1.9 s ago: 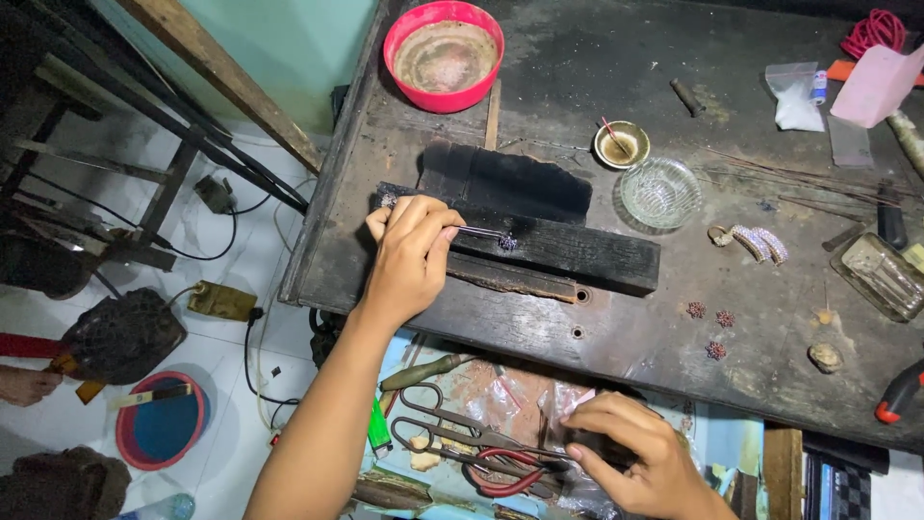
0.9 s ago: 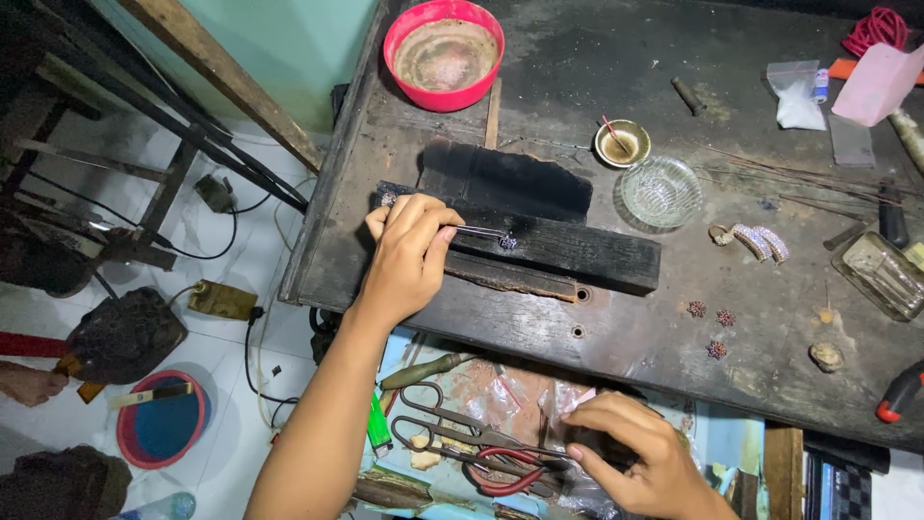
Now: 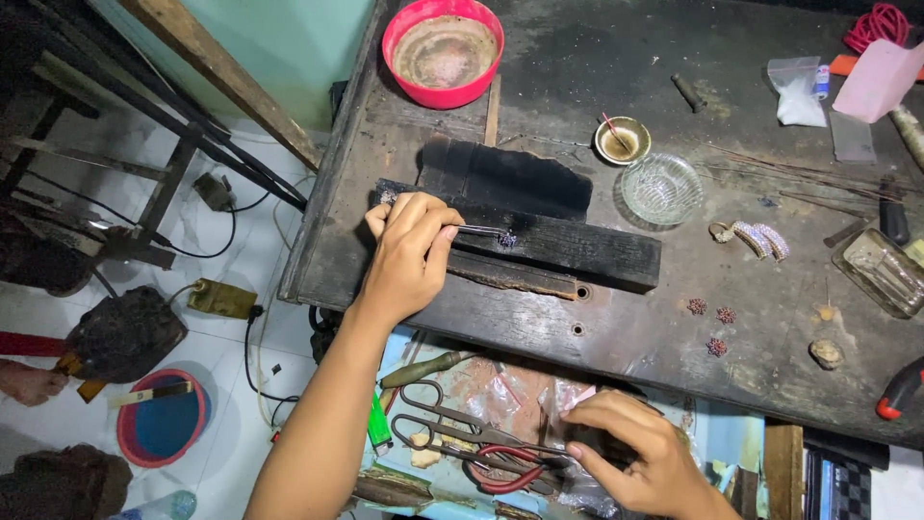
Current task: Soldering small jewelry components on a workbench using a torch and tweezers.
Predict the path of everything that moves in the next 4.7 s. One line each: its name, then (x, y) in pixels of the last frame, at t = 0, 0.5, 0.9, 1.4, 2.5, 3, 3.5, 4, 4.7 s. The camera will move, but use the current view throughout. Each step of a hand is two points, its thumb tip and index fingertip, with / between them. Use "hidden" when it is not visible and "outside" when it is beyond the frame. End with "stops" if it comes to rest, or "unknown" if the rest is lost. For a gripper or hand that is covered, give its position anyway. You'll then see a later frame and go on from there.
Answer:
metal tweezers: (466, 227) (469, 227) (468, 228) (468, 228) (618, 362) (602, 360) (502, 335) (485, 326) (464, 324)
ribbed clear glass dish: (661, 189) (661, 189) (661, 189) (661, 189) (661, 189) (661, 189) (667, 194) (664, 190) (601, 320)
left hand: (447, 228)/(461, 231) (450, 230)/(464, 232) (448, 229)/(463, 230) (449, 229)/(462, 229) (622, 366)/(612, 360) (610, 361)/(603, 354) (513, 330)/(503, 327) (491, 325)/(480, 326) (477, 322)/(474, 324)
right hand: (569, 444)/(565, 419) (571, 445)/(567, 419) (570, 444)/(569, 419) (572, 445)/(568, 420) (563, 475)/(568, 477) (577, 479)/(586, 478) (647, 207)/(698, 137) (636, 223)/(683, 139) (577, 371)/(613, 258)

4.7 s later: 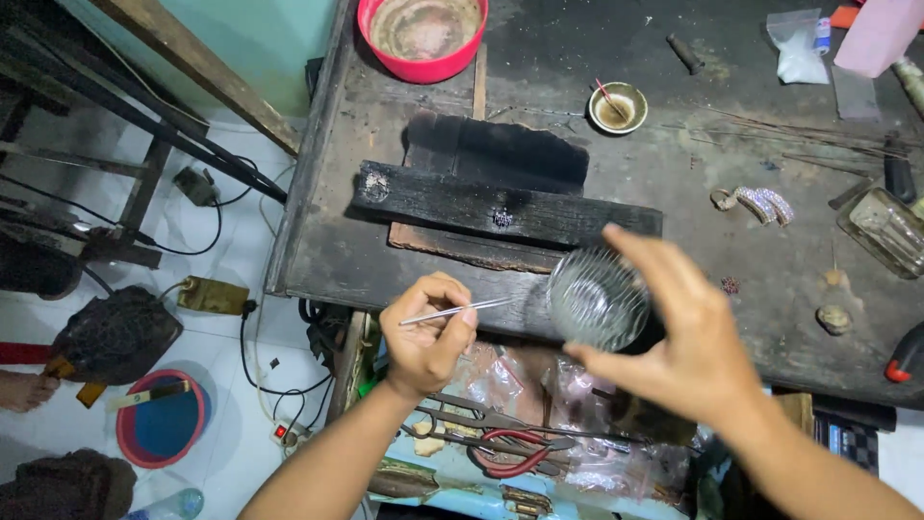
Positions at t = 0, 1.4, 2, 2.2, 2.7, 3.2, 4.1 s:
metal tweezers: (455, 311) (515, 329) stops
ribbed clear glass dish: (598, 299) (570, 306) stops
left hand: (468, 308)/(465, 310) (526, 326)/(523, 320) stops
right hand: (574, 354)/(608, 232) (547, 344)/(594, 260) stops

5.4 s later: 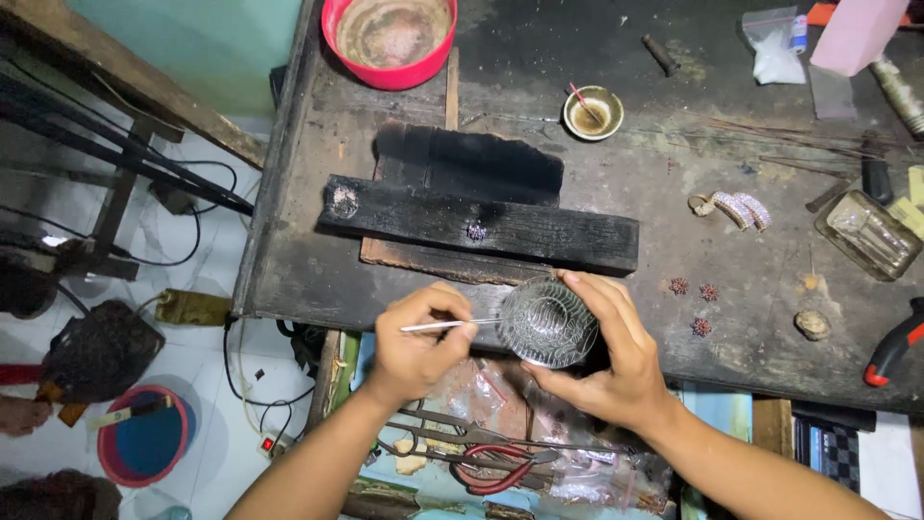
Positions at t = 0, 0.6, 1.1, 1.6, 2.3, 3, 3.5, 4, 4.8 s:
metal tweezers: (452, 324) (381, 293) (383, 264) (408, 223) (413, 227) stops
ribbed clear glass dish: (549, 322) (650, 174) (631, 161) (622, 153) stops
left hand: (473, 325)/(468, 322) (398, 295)/(394, 294) (388, 265)/(390, 263) (419, 219)/(422, 223) (424, 224)/(426, 224) stops
right hand: (525, 361)/(570, 281) (618, 209)/(703, 103) (603, 192)/(676, 89) (669, 186)/(723, 130) (509, 368)/(518, 359) stops

